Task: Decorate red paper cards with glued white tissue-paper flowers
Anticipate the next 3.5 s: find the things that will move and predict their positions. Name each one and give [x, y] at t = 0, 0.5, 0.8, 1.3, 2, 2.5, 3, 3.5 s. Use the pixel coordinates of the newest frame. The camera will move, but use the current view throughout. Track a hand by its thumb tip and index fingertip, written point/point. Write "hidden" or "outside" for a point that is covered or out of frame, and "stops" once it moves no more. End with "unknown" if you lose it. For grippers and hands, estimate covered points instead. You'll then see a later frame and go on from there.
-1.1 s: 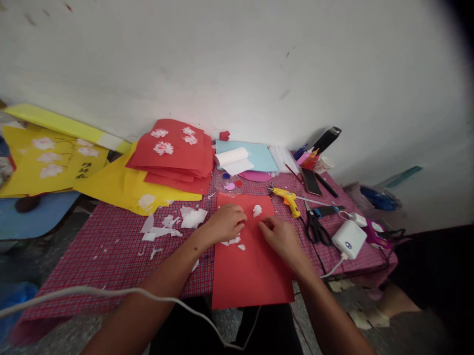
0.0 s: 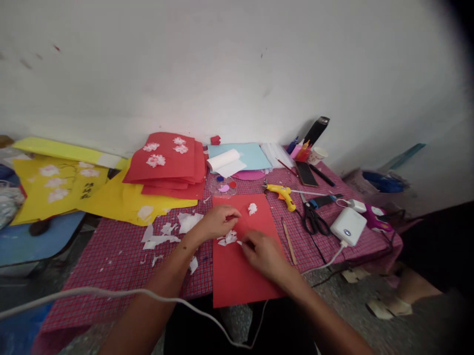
white tissue-paper petal: [239, 243] [249, 220] [249, 221] [243, 218] [250, 210] stops
left hand: [236, 219]/[242, 219] [244, 223]/[249, 223] [245, 222]/[248, 224] [243, 218]/[240, 223] [247, 214]/[246, 217] stops
right hand: [245, 243]/[243, 246] [251, 221]/[252, 228] [251, 221]/[251, 227] [256, 241]/[253, 241] [256, 245]/[253, 246] stops

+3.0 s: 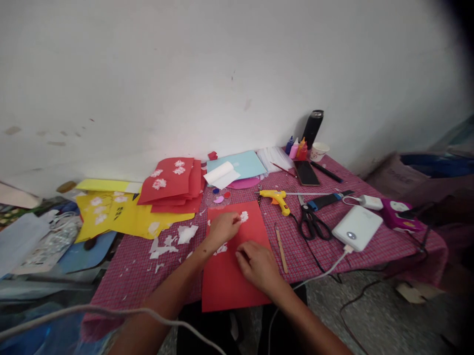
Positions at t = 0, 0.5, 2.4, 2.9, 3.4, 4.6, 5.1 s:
yellow hot glue gun with glue stick: [278, 196] [278, 196] [244, 199] [244, 201] stops
left hand: [238, 222]/[239, 225] [239, 223]/[241, 225] [226, 230]/[228, 231] stops
right hand: [240, 253]/[239, 254] [241, 254]/[238, 255] [242, 206]/[246, 201] [246, 207]/[249, 207] [247, 207]/[252, 207] stops

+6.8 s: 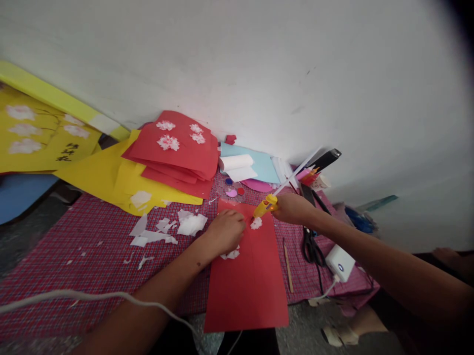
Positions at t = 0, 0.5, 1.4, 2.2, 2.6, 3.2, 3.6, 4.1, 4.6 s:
yellow hot glue gun with glue stick: [266, 205] [267, 205] [266, 203] [265, 203] [261, 206] [262, 209] [263, 209] [261, 208] [280, 196]
left hand: [242, 232]/[241, 232] [242, 232]/[241, 232] [242, 232]/[241, 233] [275, 236]/[272, 249] [275, 240]/[270, 247] [276, 242]/[272, 249] [276, 240]/[270, 248] [274, 238]/[263, 246] [249, 207]/[246, 216]
right hand: [275, 209]/[275, 210] [277, 210]/[277, 209] [277, 210]/[274, 207] [273, 212]/[274, 196] [271, 219]/[269, 197] [271, 221]/[267, 202] [271, 220]/[268, 202] [270, 220]/[267, 202] [276, 205]/[276, 202]

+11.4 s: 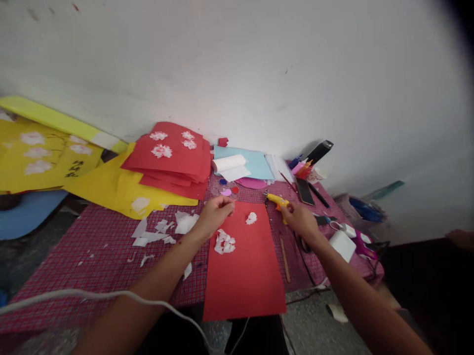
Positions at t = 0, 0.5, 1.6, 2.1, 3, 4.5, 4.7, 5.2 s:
left hand: [233, 205]/[234, 207] [231, 203]/[232, 205] [248, 222]/[251, 223] [241, 210]/[241, 212] [245, 211]/[244, 215] unknown

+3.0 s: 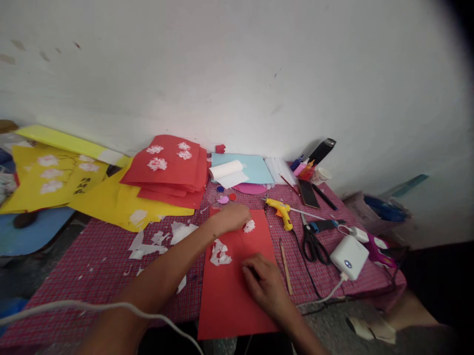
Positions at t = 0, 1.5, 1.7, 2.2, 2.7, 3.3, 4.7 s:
white tissue-paper petal: hidden [224, 249] [224, 249] [226, 248] [236, 236] [245, 223] [246, 223]

